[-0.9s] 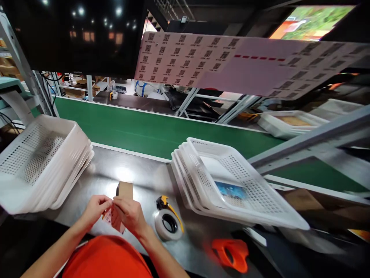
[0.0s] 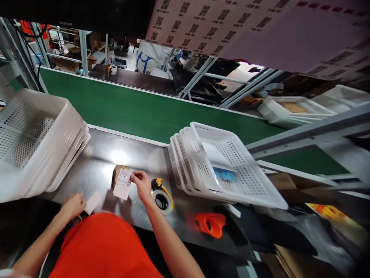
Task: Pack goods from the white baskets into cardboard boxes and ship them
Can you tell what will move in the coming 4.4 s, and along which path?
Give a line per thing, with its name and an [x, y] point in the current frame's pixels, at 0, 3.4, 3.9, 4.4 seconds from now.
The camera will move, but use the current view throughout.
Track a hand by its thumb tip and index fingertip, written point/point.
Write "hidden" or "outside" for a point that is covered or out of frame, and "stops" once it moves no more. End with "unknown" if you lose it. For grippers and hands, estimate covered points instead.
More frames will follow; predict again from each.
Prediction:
white shipping label: [123, 184] hidden hidden [217, 85]

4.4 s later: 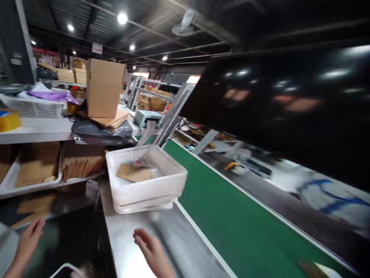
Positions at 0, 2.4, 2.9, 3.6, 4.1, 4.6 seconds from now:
small cardboard box: [134, 173] hidden hidden outside [155, 273] outside

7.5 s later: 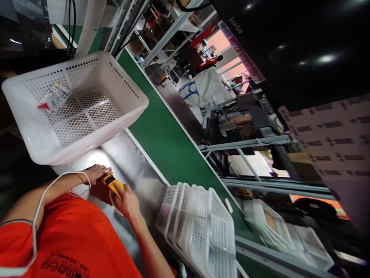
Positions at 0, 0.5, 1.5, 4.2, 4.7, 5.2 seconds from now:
small cardboard box: [102, 187] [104, 184] [111, 187] hidden [116, 180] [117, 180]
yellow tape dispenser with clear tape: [115, 188] [118, 193] [130, 221] [154, 230] stops
left hand: [100, 180]/[110, 174] [101, 181]/[110, 177] [118, 170]/[111, 169] unknown
right hand: [115, 192]/[114, 183] [120, 208]/[118, 192] [133, 238]/[129, 219] unknown

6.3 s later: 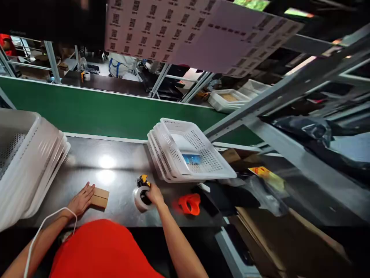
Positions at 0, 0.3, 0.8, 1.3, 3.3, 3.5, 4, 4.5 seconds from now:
small cardboard box: [99, 198] [97, 201] [91, 207] [88, 212] [93, 199] [88, 198] [91, 197] [88, 195]
yellow tape dispenser with clear tape: [142, 195] [137, 199] [97, 202] [93, 203] [118, 205] [116, 203] stops
left hand: [89, 200]/[96, 192] [90, 202]/[97, 192] [89, 202]/[96, 193] [91, 192]/[94, 199] [87, 182]/[86, 193] [81, 181]/[81, 193] [79, 179]/[79, 193] [77, 175]/[78, 189]
right hand: [149, 193]/[148, 187] [144, 197]/[144, 192] [113, 206]/[105, 200] [110, 207]/[102, 199] [126, 216]/[118, 204] [125, 216]/[116, 202] [122, 211]/[113, 203] [121, 206]/[110, 195]

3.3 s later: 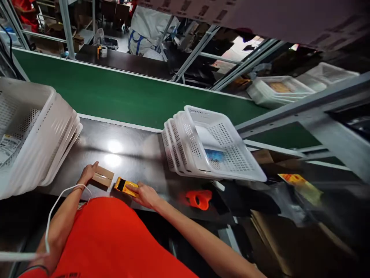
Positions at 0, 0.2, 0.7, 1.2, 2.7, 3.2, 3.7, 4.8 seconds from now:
small cardboard box: [102, 178] [98, 177] [102, 176] [99, 174] [107, 174] [110, 176] [114, 179] [114, 179]
yellow tape dispenser with clear tape: [127, 188] [124, 186] [120, 183] [119, 181] hidden hidden [164, 184] [164, 184]
white shipping label: [8, 148] [8, 148] [8, 148] [8, 148] [8, 148] [49, 155] [91, 162] [107, 189]
left hand: [97, 162]/[96, 172] [92, 160]/[91, 171] [90, 158]/[90, 171] [90, 154]/[89, 167] [95, 171]/[92, 158] unknown
right hand: [132, 198]/[126, 186] [132, 197]/[124, 184] [129, 193]/[121, 184] [130, 188]/[119, 177] [112, 167]/[112, 160] unknown

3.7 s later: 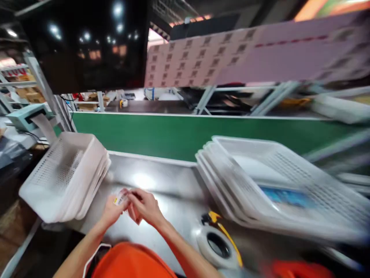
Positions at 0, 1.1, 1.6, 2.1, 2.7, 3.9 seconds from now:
small cardboard box: [135, 212] [135, 212] [135, 212] [135, 212] [147, 203] [143, 203]
white shipping label: [121, 198] [140, 235] [144, 239] [161, 224] [150, 220] [149, 220]
left hand: [130, 202]/[125, 209] [142, 222]/[139, 224] [144, 225]/[140, 229] unknown
right hand: [130, 199]/[128, 197] [139, 221]/[137, 224] [140, 226]/[138, 226] [169, 210]/[169, 210] [153, 208]/[153, 205] [145, 217]/[142, 203]

